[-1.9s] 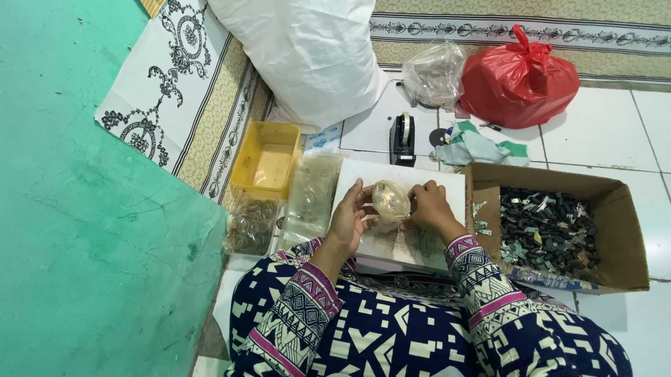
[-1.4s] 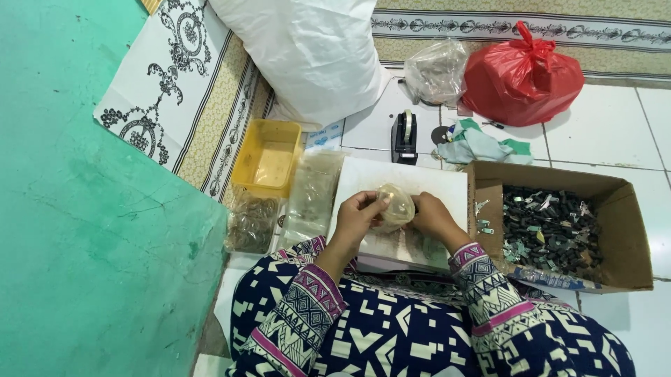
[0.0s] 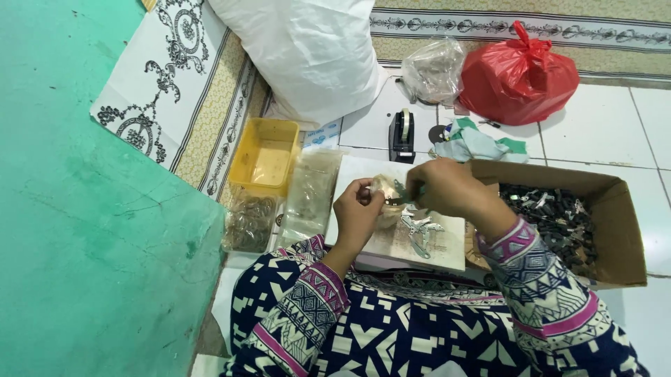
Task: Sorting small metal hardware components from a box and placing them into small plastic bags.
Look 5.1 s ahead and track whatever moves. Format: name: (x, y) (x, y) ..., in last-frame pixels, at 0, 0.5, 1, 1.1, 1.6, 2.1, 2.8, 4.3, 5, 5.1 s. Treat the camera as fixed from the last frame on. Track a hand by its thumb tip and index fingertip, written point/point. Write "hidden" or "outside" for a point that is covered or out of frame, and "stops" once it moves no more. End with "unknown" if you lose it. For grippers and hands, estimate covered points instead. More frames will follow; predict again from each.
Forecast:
small clear plastic bag: (386, 201) (391, 203) (383, 209) (386, 197) (372, 198) (367, 202) (387, 210) stops
pile of flat silver metal pieces: (418, 228) (418, 228) (418, 228) (418, 228) (409, 211) (410, 211) (411, 211) hidden hidden hidden
left hand: (378, 194)/(374, 185) (387, 187)/(384, 180) (384, 179)/(380, 176) (377, 179)/(377, 174) (358, 193)/(360, 186) (354, 198)/(356, 190) (372, 202)/(374, 197) (374, 198)/(374, 188) (380, 198)/(380, 188) (383, 199)/(380, 188)
right hand: (419, 206)/(412, 198) (407, 197)/(392, 187) (380, 191)/(377, 174) (396, 169)/(387, 156) (418, 231)/(417, 200) (373, 200)/(374, 186) (416, 222)/(407, 197) (382, 200)/(378, 196) (387, 201)/(384, 189) (392, 201)/(387, 188)

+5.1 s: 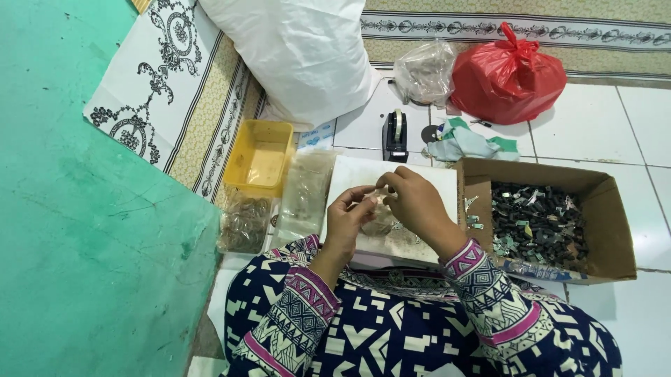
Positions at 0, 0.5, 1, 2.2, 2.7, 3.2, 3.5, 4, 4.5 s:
small clear plastic bag: (377, 213) (355, 200) (359, 200) (386, 214) (381, 217) (386, 208) (385, 203) (383, 208) (380, 206)
pile of flat silver metal pieces: hidden (402, 215) (390, 203) (402, 232) (411, 243) (411, 243) (407, 236) (402, 232) (401, 230)
left hand: (377, 199)/(374, 188) (337, 196)/(330, 182) (338, 195)/(338, 181) (369, 205)/(376, 203) (366, 204)/(366, 188) (368, 207)/(375, 203) (373, 200)/(381, 188) (365, 209)/(372, 195) (358, 207)/(365, 193)
right hand: (387, 201)/(381, 188) (431, 230)/(432, 205) (397, 208)/(393, 184) (404, 227)/(402, 218) (378, 191)/(388, 186) (402, 195)/(399, 181) (409, 250)/(398, 223) (403, 243)/(401, 225) (406, 243)/(402, 231)

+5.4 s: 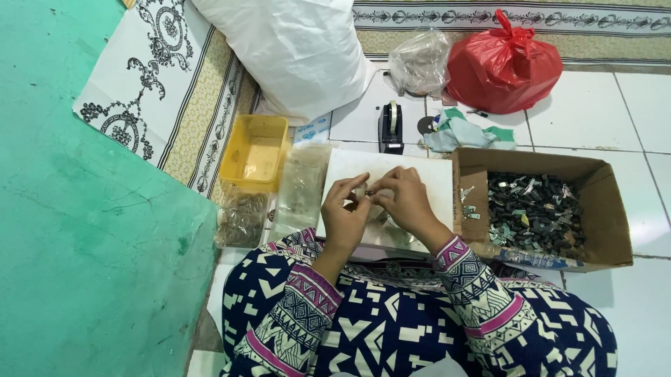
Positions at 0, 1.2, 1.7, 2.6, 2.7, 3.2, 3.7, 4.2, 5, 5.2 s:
small clear plastic bag: (369, 205) (389, 212) (372, 193) (366, 224) (365, 225) (366, 223) (362, 217) (365, 218) (391, 206) (395, 203)
pile of flat silver metal pieces: hidden (423, 236) (407, 228) (404, 227) (401, 226) (391, 218) (363, 220) hidden hidden hidden
left hand: (366, 200)/(367, 174) (373, 198)/(381, 185) (363, 193)/(362, 166) (359, 241)/(353, 213) (362, 241)/(354, 211) (364, 242)/(353, 209) (353, 230)/(352, 197) (353, 215)/(363, 196) (394, 245)/(382, 193) (395, 243)/(391, 219)
right hand: (373, 198)/(374, 193) (381, 201)/(379, 189) (414, 247)/(414, 223) (414, 249)/(414, 237) (415, 247)/(414, 238) (394, 229)/(394, 215) (394, 189)/(399, 179) (365, 216)/(372, 205) (416, 199)/(417, 171) (421, 190)/(421, 178)

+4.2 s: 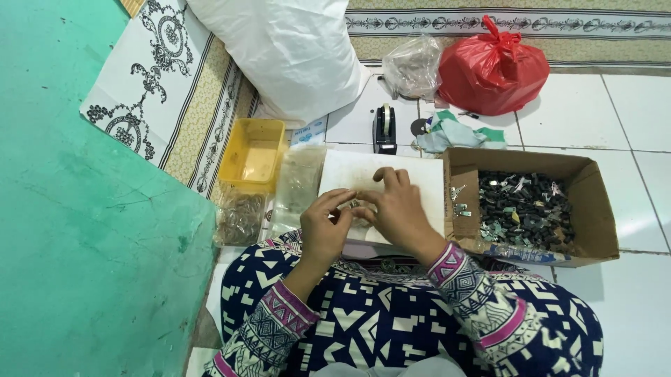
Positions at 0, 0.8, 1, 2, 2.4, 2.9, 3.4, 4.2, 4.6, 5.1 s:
small clear plastic bag: (356, 213) (381, 202) (386, 200) (398, 203) (397, 211) (399, 212) (397, 219) stops
left hand: (344, 210)/(354, 192) (385, 239)/(373, 190) (387, 238)/(383, 215) (394, 180)/(380, 169) (383, 178)/(390, 173) (377, 177)/(381, 161) (380, 198)/(385, 194) stops
right hand: (356, 211)/(363, 201) (405, 194)/(405, 168) (409, 185)/(409, 174) (401, 163)/(404, 152) (406, 174)/(402, 167) (403, 187)/(407, 179) (414, 192)/(404, 194) (401, 185)/(403, 186) (397, 141)/(399, 139) (385, 139)/(398, 132)

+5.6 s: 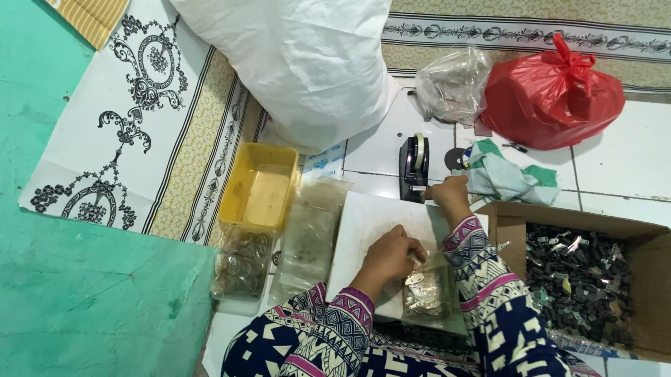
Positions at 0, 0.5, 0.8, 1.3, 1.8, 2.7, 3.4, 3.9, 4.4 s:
small clear plastic bag: (427, 286) (424, 288) (431, 288) (433, 294) (431, 293) (420, 313) (436, 291) (423, 279) (360, 252)
left hand: (419, 268)/(421, 256) (418, 268)/(421, 259) (419, 269)/(424, 262) (422, 271)/(428, 263) (421, 271)/(427, 244) (387, 285)/(372, 279) (431, 302)/(426, 278) (423, 296)/(404, 281) (348, 246)/(334, 227)
right hand: (425, 196)/(452, 184) (442, 190)/(458, 181) (440, 222)/(466, 202) (433, 275)/(456, 251) (436, 273)/(477, 243) (471, 293)/(472, 272) (452, 305)/(457, 281) (427, 291)/(442, 276) (371, 261)/(370, 247)

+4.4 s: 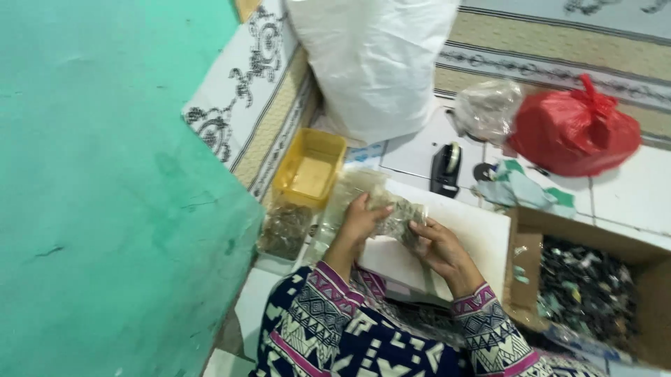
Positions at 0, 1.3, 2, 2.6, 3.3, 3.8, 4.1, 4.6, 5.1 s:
small clear plastic bag: (396, 217) (306, 187) (331, 180) stops
handful of small silver metal pieces: (520, 267) (520, 267) (520, 267) (520, 267) (511, 245) (530, 254) (527, 246) (522, 231) (514, 244)
left hand: (386, 211)/(374, 197) (305, 185)/(305, 191) (445, 212)/(450, 205) (524, 283)/(525, 257) (526, 283)/(525, 262) (527, 230)/(531, 231) (534, 231)/(540, 233) (521, 231)/(531, 232) (518, 234)/(525, 233)
right hand: (406, 222)/(405, 215) (320, 181)/(316, 163) (500, 249)/(501, 233) (551, 287)/(554, 276) (515, 256)/(511, 233) (526, 250)/(527, 239) (516, 250)/(520, 234) (518, 251)/(532, 228) (508, 261)/(525, 246)

